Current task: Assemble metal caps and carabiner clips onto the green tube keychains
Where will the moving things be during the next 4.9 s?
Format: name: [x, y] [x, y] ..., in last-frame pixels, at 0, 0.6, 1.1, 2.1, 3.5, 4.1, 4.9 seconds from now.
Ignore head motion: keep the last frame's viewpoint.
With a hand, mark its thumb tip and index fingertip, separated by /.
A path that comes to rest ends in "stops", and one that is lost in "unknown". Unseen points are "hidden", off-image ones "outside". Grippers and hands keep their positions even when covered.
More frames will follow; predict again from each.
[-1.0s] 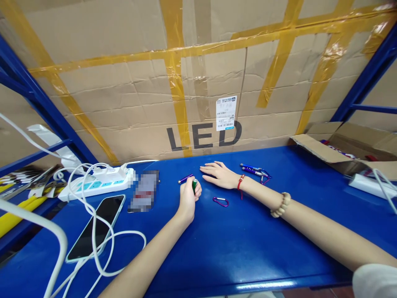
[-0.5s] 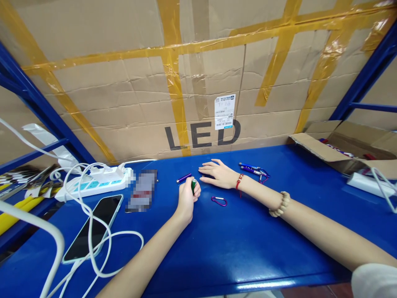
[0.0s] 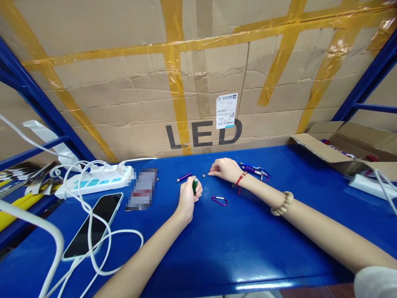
green tube keychain body: [195, 186] [195, 186] [195, 188] [198, 188] [202, 189] [200, 188] [215, 199]
silver metal end cap: [234, 186] [234, 186] hidden hidden hidden [231, 185] [218, 196]
small silver button battery: [204, 175] [204, 175] [196, 181] hidden hidden hidden hidden
left hand: [196, 176]/[196, 191] [197, 177]/[196, 191] [199, 175]/[196, 188] [200, 179]/[198, 192] [200, 179]/[199, 194] [202, 178]/[199, 194] [213, 184]/[212, 211]
right hand: [209, 174]/[212, 173] [205, 174]/[209, 173] [196, 185]/[198, 183] [206, 180]/[204, 178] [204, 191]/[201, 191] [231, 185]/[232, 186] [217, 194]/[220, 196]

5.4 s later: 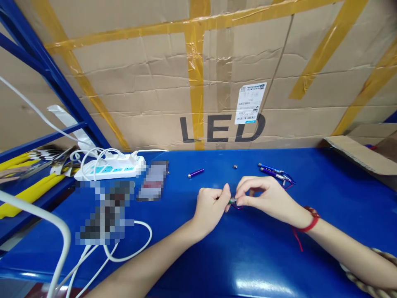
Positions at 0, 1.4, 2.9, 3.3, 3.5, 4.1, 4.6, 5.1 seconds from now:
green tube keychain body: [230, 201] [231, 198] [229, 197] [235, 197] [232, 193] [229, 194] stops
silver metal end cap: [234, 201] [242, 197] [239, 195] [242, 197] [238, 191] [239, 191] [237, 193] [238, 194]
left hand: [229, 185]/[227, 213] [236, 199]/[242, 197] [235, 196]/[238, 198] [237, 198]/[244, 198] [235, 193]/[245, 190] [237, 193]/[242, 201] [235, 193]/[239, 201] [234, 195]/[238, 202]
right hand: [233, 202]/[237, 204] [239, 196]/[246, 210] [238, 193]/[239, 195] [240, 196]/[244, 203] [237, 190]/[242, 199] [242, 196]/[239, 188] [241, 194]/[237, 190] [239, 196]/[240, 193]

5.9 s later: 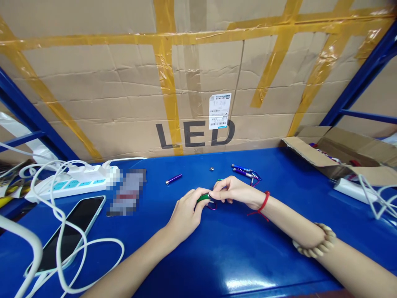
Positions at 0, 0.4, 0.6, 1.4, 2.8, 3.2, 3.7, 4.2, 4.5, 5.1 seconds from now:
green tube keychain body: [203, 197] [199, 192] [198, 190] [206, 199] [204, 198] [202, 195] [204, 202] [203, 200] [203, 196] [199, 196]
silver metal end cap: [210, 195] [206, 188] [204, 186] [212, 198] [211, 196] [208, 192] [211, 199] [210, 198] [208, 194] [207, 191]
left hand: [207, 198]/[212, 195] [202, 192]/[207, 191] [200, 190]/[206, 190] [207, 200]/[212, 201] [207, 199]/[211, 198] [204, 196]/[211, 192] [208, 202]/[208, 203] [208, 201]/[212, 199] [205, 197]/[212, 192] [205, 195]/[210, 199]
right hand: [209, 196]/[212, 200] [208, 192]/[207, 187] [209, 190]/[205, 185] [212, 199]/[212, 197] [208, 200]/[218, 201] [206, 195]/[213, 197] [211, 201]/[214, 201] [209, 199]/[217, 203] [206, 195]/[214, 199] [210, 194]/[206, 189]

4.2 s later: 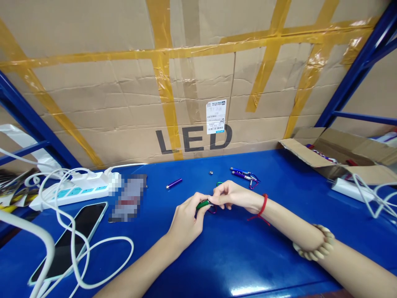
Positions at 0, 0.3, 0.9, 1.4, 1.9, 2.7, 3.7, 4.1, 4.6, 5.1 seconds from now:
green tube keychain body: [203, 204] [202, 200] [199, 199] [202, 202] [202, 204] [206, 213] [202, 203] [199, 197] stops
silver metal end cap: [209, 201] [207, 197] [206, 194] [209, 199] [209, 202] [214, 211] [208, 200] [206, 195] [204, 192] [205, 196]
left hand: [207, 204]/[212, 202] [205, 200]/[211, 195] [204, 198]/[209, 202] [206, 203]/[212, 200] [205, 205]/[208, 201] [210, 213]/[214, 203] [204, 204]/[208, 197] [201, 197]/[207, 195] [201, 195]/[204, 192] [203, 198]/[205, 197]
right hand: [207, 202]/[217, 206] [205, 199]/[213, 202] [208, 197]/[204, 192] [209, 202]/[211, 201] [207, 207]/[215, 205] [215, 216]/[221, 211] [206, 202]/[212, 204] [203, 202]/[211, 205] [205, 195]/[205, 191] [207, 198]/[206, 196]

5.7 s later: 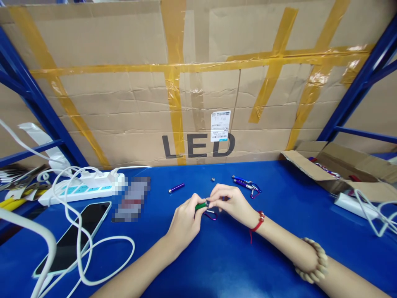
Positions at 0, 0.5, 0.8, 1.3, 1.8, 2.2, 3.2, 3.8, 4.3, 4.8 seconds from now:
green tube keychain body: [201, 206] [201, 202] [197, 198] [202, 203] [202, 207] [201, 203] [205, 209] stops
silver metal end cap: [208, 204] [206, 200] [202, 195] [206, 200] [207, 205] [205, 200] [211, 207] stops
left hand: [203, 206]/[205, 207] [204, 202]/[211, 199] [200, 198]/[204, 197] [204, 203]/[208, 208] [205, 207]/[205, 209] [204, 202]/[210, 202] [208, 208]/[210, 213] [208, 210]/[209, 213] [208, 211]/[211, 210] [208, 211]/[208, 211]
right hand: [206, 203]/[207, 206] [204, 199]/[208, 208] [207, 197]/[205, 191] [209, 201]/[205, 200] [205, 207]/[209, 207] [205, 199]/[212, 207] [209, 208]/[212, 206] [207, 210]/[212, 209] stops

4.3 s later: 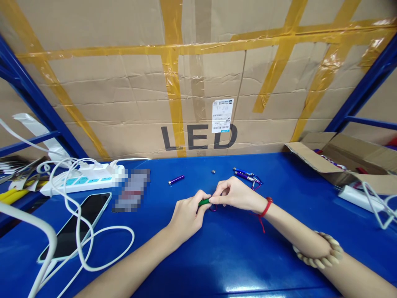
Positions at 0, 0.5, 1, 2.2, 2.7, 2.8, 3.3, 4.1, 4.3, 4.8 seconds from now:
green tube keychain body: [204, 202] [204, 202] [204, 201] [206, 207] [204, 204] [204, 203] [201, 201] [191, 193] [195, 197] [195, 203]
silver metal end cap: [210, 199] [210, 199] [210, 199] [214, 204] [210, 201] [210, 201] [209, 198] [196, 185] [200, 189] [198, 198]
left hand: [208, 202]/[211, 201] [208, 202]/[208, 203] [207, 202]/[207, 203] [211, 208]/[211, 209] [209, 205]/[210, 207] [209, 205]/[211, 206] [207, 201]/[209, 201] [202, 186]/[200, 186] [206, 194]/[205, 190] [206, 199]/[207, 193]
right hand: [208, 201]/[211, 202] [208, 202]/[211, 201] [209, 201]/[213, 202] [213, 207]/[214, 206] [207, 204]/[215, 205] [207, 203]/[216, 206] [207, 196]/[213, 204] [210, 184]/[202, 183] [205, 193]/[197, 192] [203, 199]/[196, 195]

